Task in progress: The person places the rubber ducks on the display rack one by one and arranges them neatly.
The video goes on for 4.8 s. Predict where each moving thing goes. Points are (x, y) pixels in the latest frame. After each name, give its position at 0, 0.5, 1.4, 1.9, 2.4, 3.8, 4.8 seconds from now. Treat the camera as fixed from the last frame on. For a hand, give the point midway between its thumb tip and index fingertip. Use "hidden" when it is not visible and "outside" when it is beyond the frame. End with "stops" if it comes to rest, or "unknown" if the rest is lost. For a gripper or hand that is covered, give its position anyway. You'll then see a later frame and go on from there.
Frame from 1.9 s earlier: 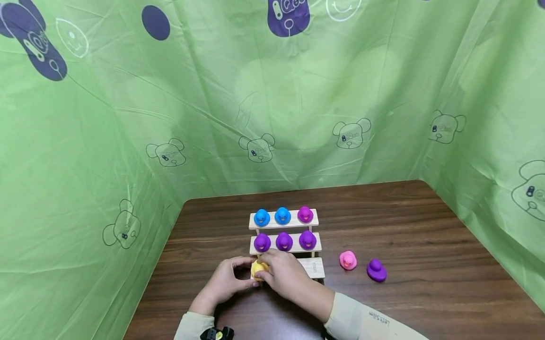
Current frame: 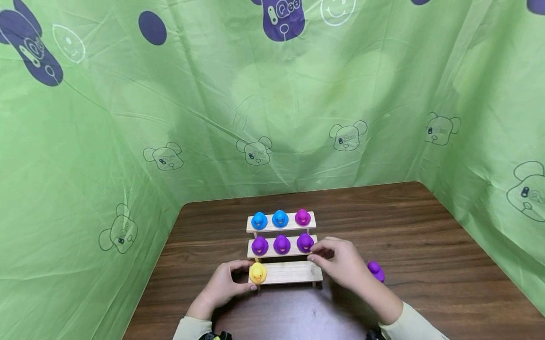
pink rubber duck: (346, 262) (346, 262) (344, 262) (343, 262) (344, 261) (343, 256) (329, 262)
right hand: (309, 258) (336, 243) (343, 264) (343, 264) (343, 263) (342, 258) (328, 266)

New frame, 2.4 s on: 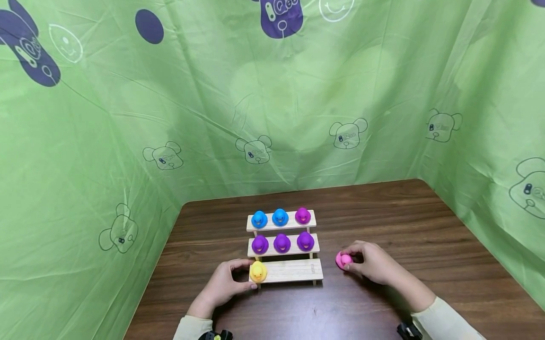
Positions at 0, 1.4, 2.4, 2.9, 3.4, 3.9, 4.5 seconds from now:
pink rubber duck: (344, 260) (343, 255) (329, 261) (317, 268) (299, 271) (289, 270) (285, 270)
right hand: (343, 262) (342, 257) (328, 265) (316, 270) (300, 273) (288, 272) (282, 272)

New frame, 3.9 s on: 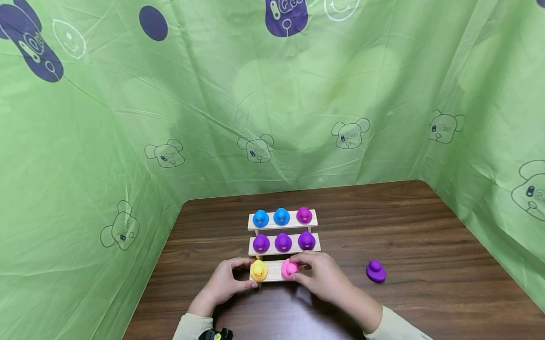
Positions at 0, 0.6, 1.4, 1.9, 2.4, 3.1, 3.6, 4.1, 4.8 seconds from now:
right hand: (289, 272) (283, 271) (282, 272) (282, 272) (282, 272) (284, 271) (303, 265) (342, 257) (373, 264)

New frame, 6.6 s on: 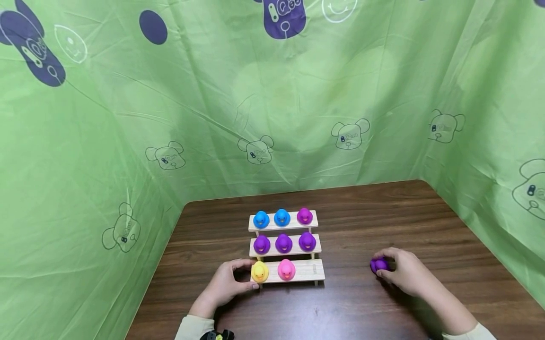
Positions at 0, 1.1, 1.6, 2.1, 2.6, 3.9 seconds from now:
purple rubber duck: (380, 265) (370, 260) (355, 260) (338, 263) (323, 266) (311, 268)
right hand: (376, 269) (368, 262) (353, 263) (336, 266) (321, 268) (308, 270)

